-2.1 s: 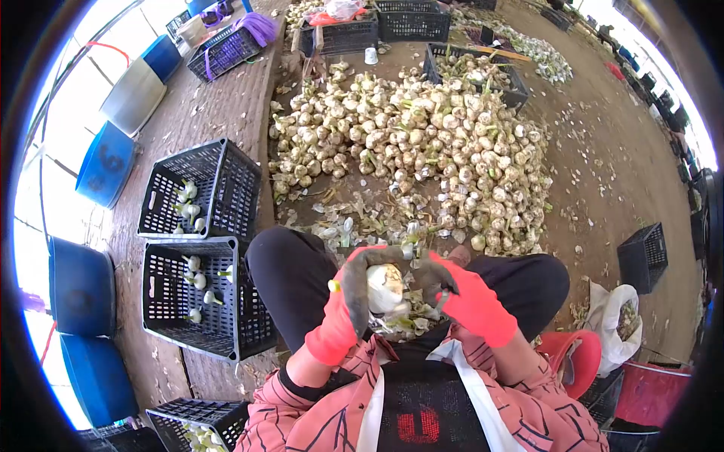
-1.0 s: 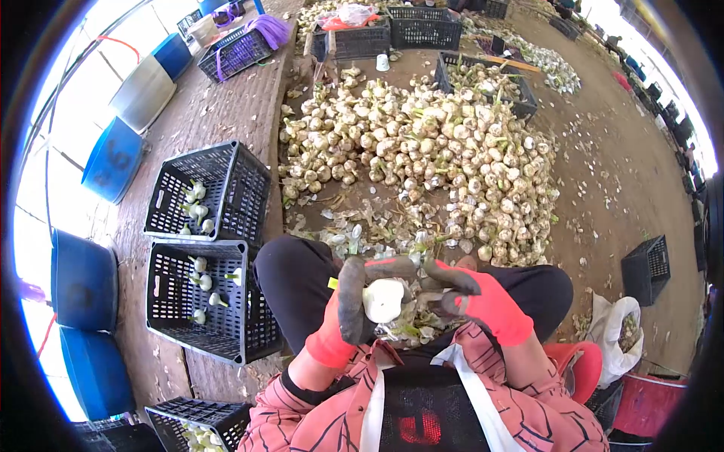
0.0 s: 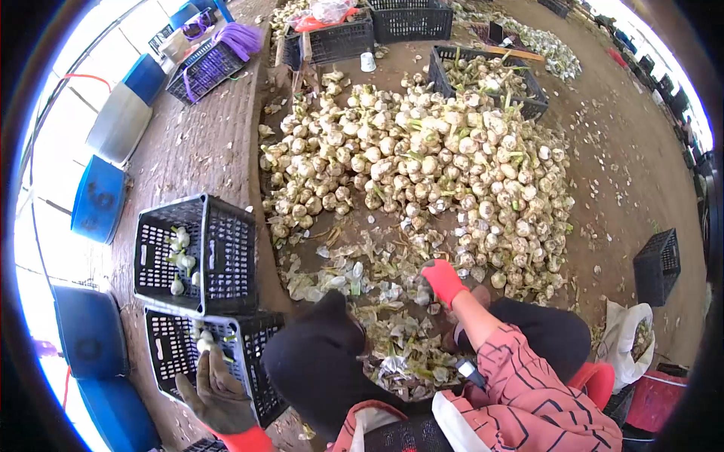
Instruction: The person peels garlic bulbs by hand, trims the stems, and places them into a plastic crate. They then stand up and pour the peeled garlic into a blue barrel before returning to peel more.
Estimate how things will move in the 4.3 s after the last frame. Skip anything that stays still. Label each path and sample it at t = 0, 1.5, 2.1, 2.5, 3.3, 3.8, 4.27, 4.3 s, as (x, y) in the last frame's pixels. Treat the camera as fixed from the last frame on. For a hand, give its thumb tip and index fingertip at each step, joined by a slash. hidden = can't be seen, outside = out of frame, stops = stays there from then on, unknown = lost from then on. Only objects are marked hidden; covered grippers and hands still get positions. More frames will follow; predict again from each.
garlic bulb: (205, 345) (215, 380) stops
garlic bulb: hidden (432, 446) outside outside outside (423, 440) stops
left hand: (177, 377)/(201, 353) outside/(435, 417) outside/(405, 428) outside/(416, 431) outside/(442, 433) (435, 446)/(401, 418) (433, 448)/(431, 412) (432, 451)/(434, 414)
right hand: (421, 271)/(422, 272) (466, 444)/(449, 432) (459, 449)/(443, 433) outside/(443, 436) (467, 444)/(454, 427) (454, 442)/(452, 432) (488, 434)/(469, 422) (498, 429)/(472, 419)

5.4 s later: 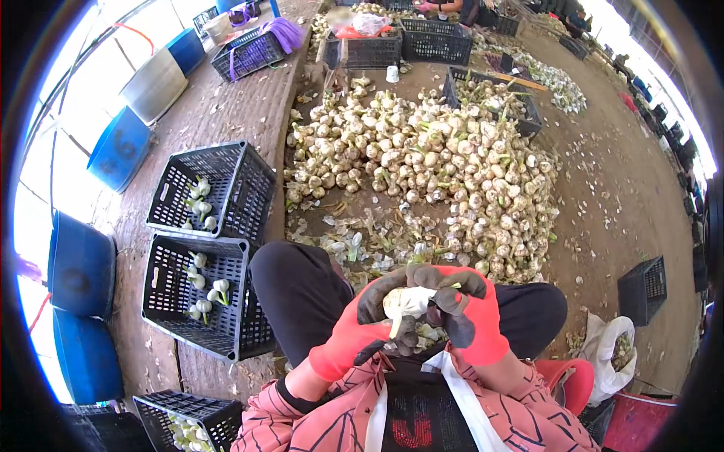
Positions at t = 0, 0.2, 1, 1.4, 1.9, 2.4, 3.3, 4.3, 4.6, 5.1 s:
garlic bulb: (405, 304) (415, 281) hidden hidden hidden hidden hidden hidden hidden hidden
garlic bulb with green stem: hidden hidden (501, 154) (483, 120) (465, 231) (427, 324) (409, 295) (385, 333) (385, 327) (368, 324)
left hand: (407, 318)/(407, 279) (382, 290)/(376, 262) (344, 165)/(345, 162) (405, 156)/(402, 153) (485, 263)/(460, 201) (412, 320)/(438, 283) (404, 314)/(375, 263) (389, 332)/(394, 284) (407, 330)/(386, 280) (348, 307)/(380, 279)
right hand: (456, 293)/(441, 287) (455, 274)/(443, 261) (500, 165)/(506, 149) (482, 129)/(485, 115) (513, 234)/(484, 220) (454, 321)/(444, 293) (469, 297)/(442, 282) (417, 321)/(412, 304) (410, 335)/(409, 310) (455, 278)/(441, 269)

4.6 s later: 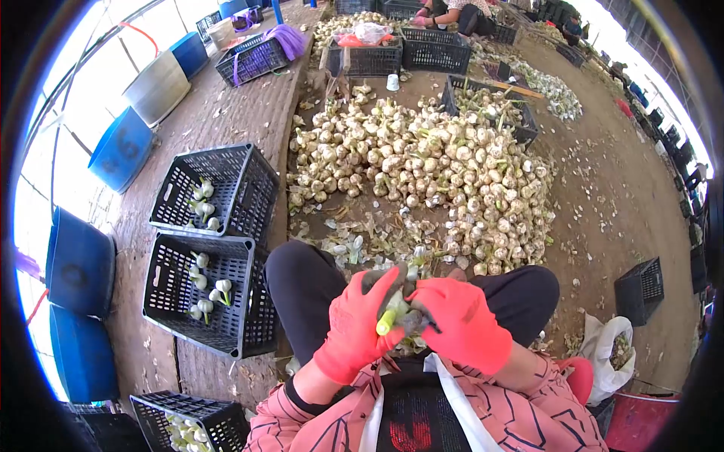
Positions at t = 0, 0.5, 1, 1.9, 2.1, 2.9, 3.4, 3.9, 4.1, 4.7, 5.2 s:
garlic bulb with green stem: (396, 310) (382, 304) (387, 301) (378, 302) (377, 316) (373, 319) (200, 281) (230, 299) stops
garlic bulb with green stem: hidden hidden hidden hidden hidden hidden hidden hidden hidden (472, 203) (479, 181)
left hand: (414, 315)/(394, 269) (362, 289)/(388, 268) (390, 305)/(377, 267) (347, 282)/(378, 269) (370, 305)/(383, 282) (351, 295)/(381, 285) (173, 274)/(204, 253) (521, 274)/(507, 260) (518, 274)/(524, 245) (443, 180)/(439, 181) (497, 224)/(490, 149)
right hand: (418, 320)/(416, 296) (458, 267)/(444, 260) (419, 319)/(415, 302) (409, 317)/(404, 292) (406, 317)/(398, 315) (422, 303)/(417, 292) (538, 256)/(530, 228) (491, 258)/(523, 212) (509, 242)/(500, 195) (466, 207)/(479, 201) (523, 229)/(504, 201)

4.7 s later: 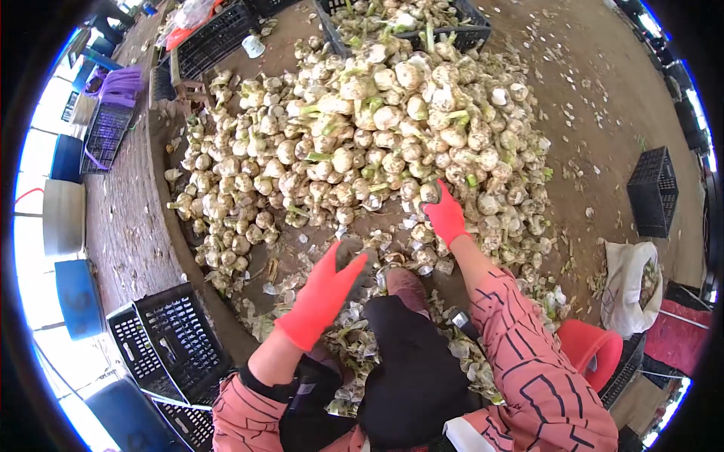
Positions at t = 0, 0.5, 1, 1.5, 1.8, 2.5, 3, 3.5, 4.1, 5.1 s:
garlic bulb with green stem: (430, 193) outside outside outside outside outside outside outside outside outside
left hand: (362, 259)/(357, 243) outside outside outside outside outside outside outside outside outside
right hand: (424, 208)/(440, 182) outside outside outside outside outside outside outside outside outside

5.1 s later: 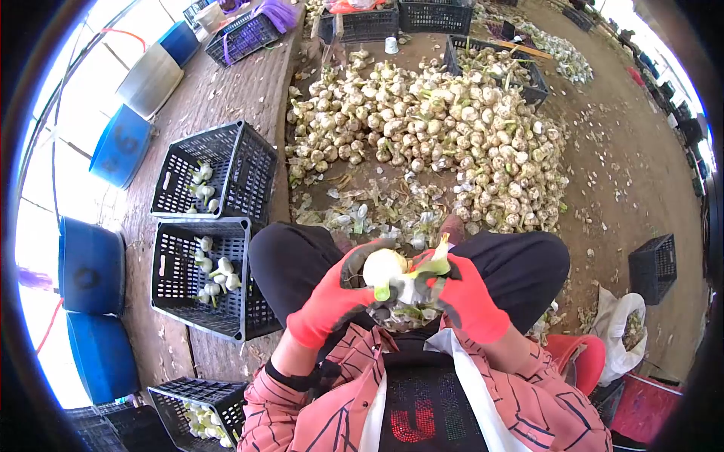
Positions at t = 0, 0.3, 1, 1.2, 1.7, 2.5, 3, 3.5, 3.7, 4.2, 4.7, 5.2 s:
garlic bulb with green stem: (385, 269) (366, 256) (386, 289) (386, 292) (391, 299) (373, 288) (378, 276) (367, 276) (353, 262) (225, 246) (229, 248) (233, 250)
left hand: (388, 296)/(388, 245) (323, 235)/(377, 233) (359, 295)/(370, 260) (367, 303)/(366, 259) (363, 293)/(357, 250) (323, 267)/(351, 259) (333, 259)/(370, 262) (335, 251)/(370, 246) (318, 245)/(351, 238) (231, 263)/(268, 225) (334, 147)/(351, 147) (424, 134)/(421, 134)
right hand: (425, 288)/(415, 272) (465, 266)/(434, 253) (389, 292)/(386, 280) (395, 289)/(388, 275) (413, 299)/(409, 283) (437, 240)/(428, 244) (404, 308)/(398, 303) (413, 306)/(393, 275) (417, 314)/(406, 274) (496, 279)/(491, 249) (507, 202)/(514, 194) (507, 173)/(508, 168)

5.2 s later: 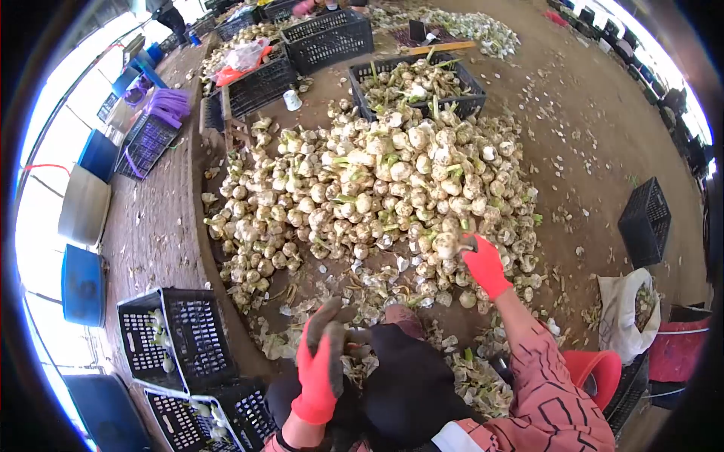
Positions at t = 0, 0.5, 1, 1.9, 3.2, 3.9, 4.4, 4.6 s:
garlic bulb with green stem: (447, 244) outside outside outside outside outside outside outside
left hand: (333, 326)/(334, 304) outside outside outside outside outside outside outside/(190, 444)
right hand: (467, 253)/(466, 241) outside outside outside outside outside outside/(381, 445) outside

